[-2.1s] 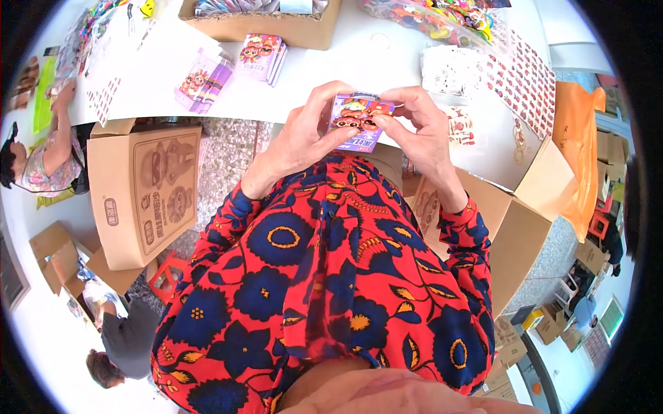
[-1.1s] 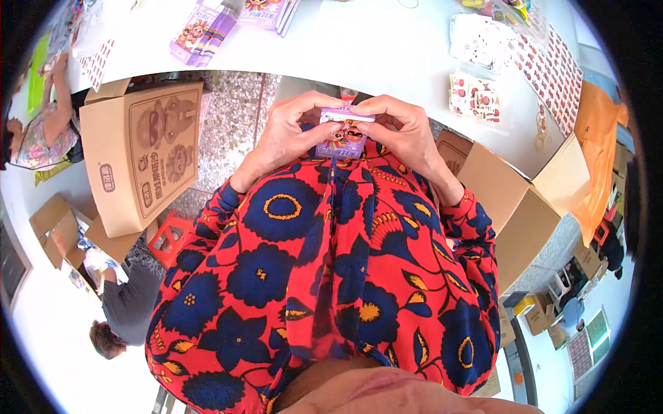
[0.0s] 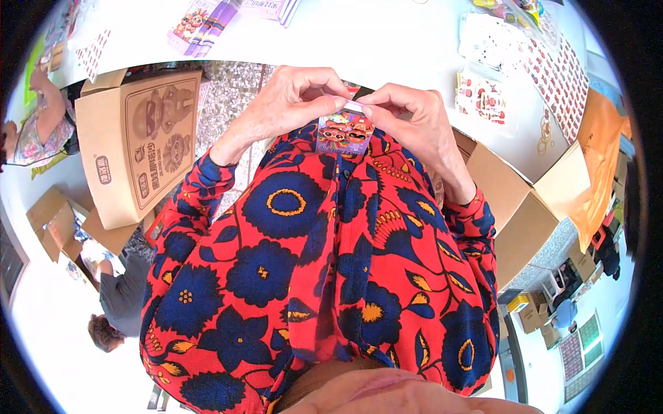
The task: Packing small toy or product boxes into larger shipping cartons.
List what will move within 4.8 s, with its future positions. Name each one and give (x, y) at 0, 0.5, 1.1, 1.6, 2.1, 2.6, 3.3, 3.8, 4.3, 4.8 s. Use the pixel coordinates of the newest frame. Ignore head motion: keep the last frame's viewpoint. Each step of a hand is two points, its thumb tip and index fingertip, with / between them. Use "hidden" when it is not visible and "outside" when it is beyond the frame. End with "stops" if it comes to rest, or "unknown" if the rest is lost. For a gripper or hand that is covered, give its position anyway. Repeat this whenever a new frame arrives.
purple cartoon toy box: (345, 128) (342, 132) (340, 138) (337, 133) (336, 125) (321, 45) outside stops
purple cartoon toy box: (200, 26) (200, 26) (200, 26) (200, 26) (200, 26) (200, 26) (200, 26) (204, 14) (191, 12) outside
left hand: (341, 104)/(345, 104) (334, 109)/(340, 103) (326, 127)/(339, 107) (320, 124)/(332, 103) (319, 121)/(329, 99) (310, 69)/(289, 30) outside (221, 24)/(182, 0) (212, 20)/(168, 3) (326, 21)/outside
right hand: (370, 112)/(364, 106) (372, 118)/(360, 106) (372, 129)/(358, 109) (365, 133)/(361, 109) (362, 134)/(357, 101) (355, 54)/(361, 22) (367, 64)/(361, 51) (369, 71)/(361, 63) (361, 71)/(353, 64) (332, 23)/outside

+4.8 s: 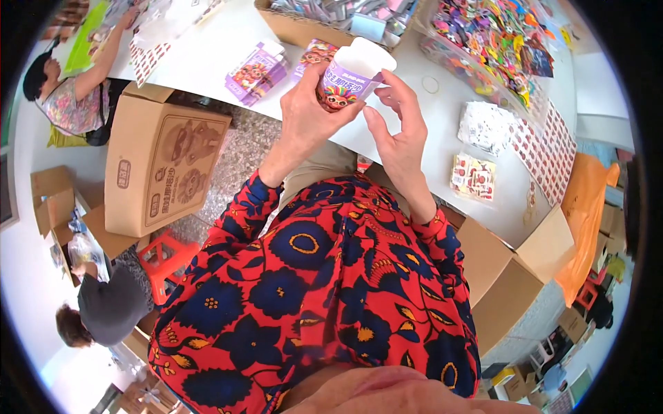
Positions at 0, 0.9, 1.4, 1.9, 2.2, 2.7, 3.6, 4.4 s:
purple cartoon toy box: (347, 83) (387, 106) (378, 102) (391, 112) (393, 114) (383, 111) (384, 138) (385, 158)
left hand: (359, 104)/(332, 69) (396, 118)/(373, 72) (389, 119)/(358, 56) (392, 129)/(373, 67) (389, 129)/(376, 68) (387, 125)/(375, 75) (395, 144)/(376, 100) (376, 124)/(380, 122)
right hand: (365, 108)/(382, 77) (389, 116)/(404, 94) (390, 112)/(383, 84) (408, 104)/(399, 86) (408, 107)/(398, 90) (410, 116)/(407, 93) (402, 132)/(401, 110) (400, 167)/(390, 145)

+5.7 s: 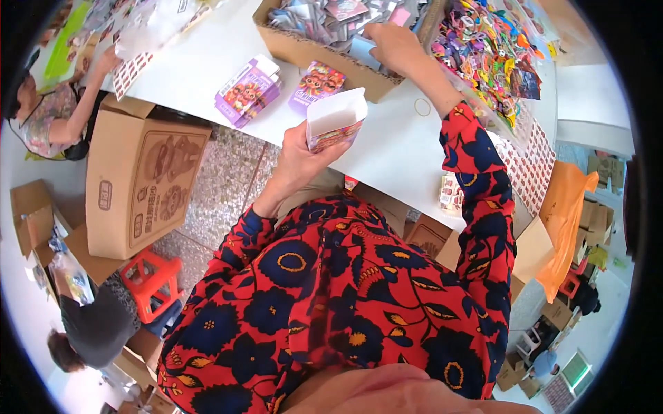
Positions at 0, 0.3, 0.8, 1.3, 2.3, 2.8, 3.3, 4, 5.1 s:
purple cartoon toy box: (335, 126) (342, 125) (368, 139) (361, 134) (382, 147) (390, 141) (390, 148) (390, 156) (391, 164)
light blue card packet: (365, 51) (395, 32) (388, 137) (363, 123) (386, 137) (397, 128) hidden hidden hidden
orange keychain with cream loop: hidden hidden hidden hidden (465, 65) (479, 62) (415, 132) (406, 150) hidden
left hand: (345, 148)/(342, 121) (348, 148)/(344, 120) (374, 162)/(375, 131) (376, 162)/(380, 136) (387, 170)/(389, 146) (393, 161)/(395, 140) (396, 170)/(399, 149) (397, 176)/(402, 153) (399, 186)/(403, 163)
right hand: (373, 48)/(369, 36) (435, 38)/(427, 23) (412, 123)/(407, 113) (444, 107)/(442, 90) (458, 70)/(466, 68) (487, 69)/(487, 64) (425, 138)/(429, 125) (425, 155)/(424, 141) (433, 183)/(420, 171)

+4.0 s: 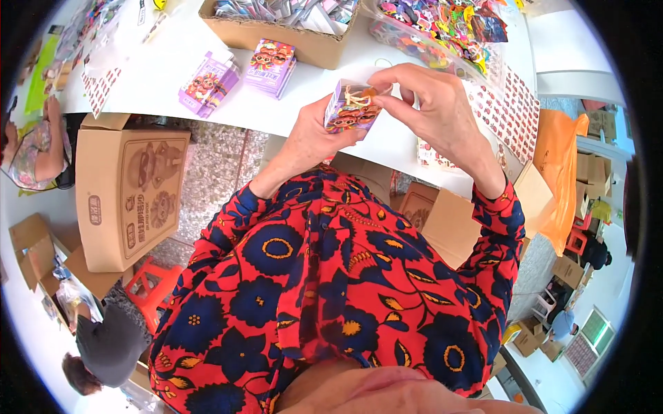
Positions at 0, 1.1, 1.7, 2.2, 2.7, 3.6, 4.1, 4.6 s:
purple cartoon toy box: (351, 112) (354, 120) (342, 111) (357, 128) (377, 142) (365, 136) (365, 136) (379, 138)
small red cartoon sticker sheet: (435, 156) hidden (428, 153) (443, 145) (399, 133) hidden hidden hidden
small white patterned sticker sheet: (443, 100) (443, 100) (443, 100) (443, 100) (443, 100) (439, 103) (445, 103) (433, 116)
left hand: (362, 131)/(363, 108) (366, 141)/(367, 118) (355, 131)/(355, 107) (366, 147)/(364, 126) (379, 157)/(382, 136) (370, 150)/(369, 130) (369, 151)/(367, 131) (382, 153)/(385, 131)
right hand: (382, 100)/(377, 84) (393, 125)/(376, 113) (425, 140)/(430, 135) (452, 131)/(452, 131) (418, 132)/(417, 129) (445, 116)/(445, 111) (456, 108)/(457, 106) (433, 118)/(432, 118)

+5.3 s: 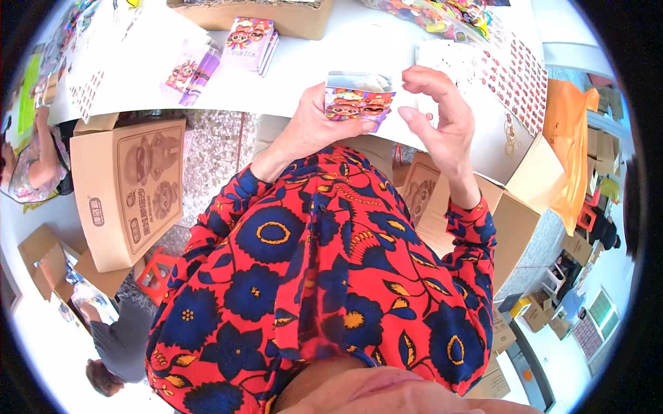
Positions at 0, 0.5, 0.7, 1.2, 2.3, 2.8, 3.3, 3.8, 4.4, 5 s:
purple cartoon toy box: (359, 101) (360, 97) (367, 93) (343, 118) (321, 160) stops
left hand: (372, 128)/(375, 94) (369, 119)/(366, 76) (355, 114)/(338, 50) (334, 126)/(333, 87) (317, 149)/(322, 138) (319, 154)/(322, 143) (318, 150)/(323, 144) (314, 151)/(319, 147) (302, 155)/(310, 143) (307, 145)/(315, 141)
right hand: (400, 111)/(403, 81) (378, 104)/(383, 70) (386, 96)/(394, 64) (362, 115)/(363, 85) (343, 154)/(332, 143) (341, 155)/(331, 147) (342, 155)/(333, 148) (343, 161)/(330, 145) stops

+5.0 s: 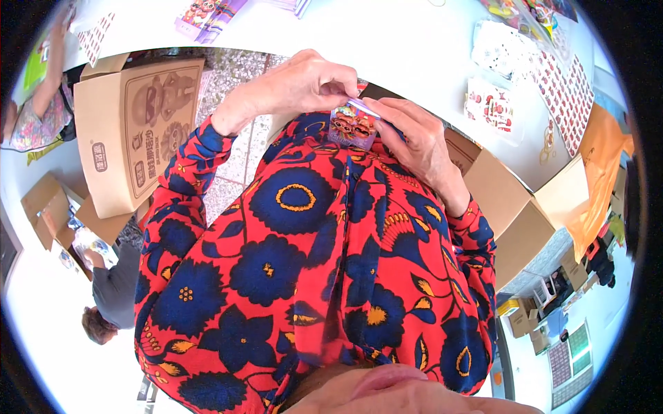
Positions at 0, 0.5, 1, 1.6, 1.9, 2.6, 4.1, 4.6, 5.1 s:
purple cartoon toy box: (353, 125) (358, 124) (359, 127) (352, 120) (356, 121) outside (339, 17) (339, 53) (343, 55)
stack of purple toy boxes: (288, 5) (288, 5) (288, 5) (288, 5) (288, 5) hidden (341, 35) (353, 28) (361, 32)
left hand: (343, 101)/(353, 98) (348, 105)/(358, 94) (355, 107)/(359, 99) (338, 102)/(338, 98) (347, 110)/(348, 98) (312, 13)/outside (308, 11)/(331, 11) (336, 49)/(324, 0) (348, 64)/outside
right hand: (378, 122)/(369, 103) (383, 107)/(377, 98) (375, 108)/(366, 100) (373, 120)/(374, 95) (379, 119)/(378, 102) outside (356, 20)/outside (354, 57)/(349, 4) (358, 68)/(366, 3)

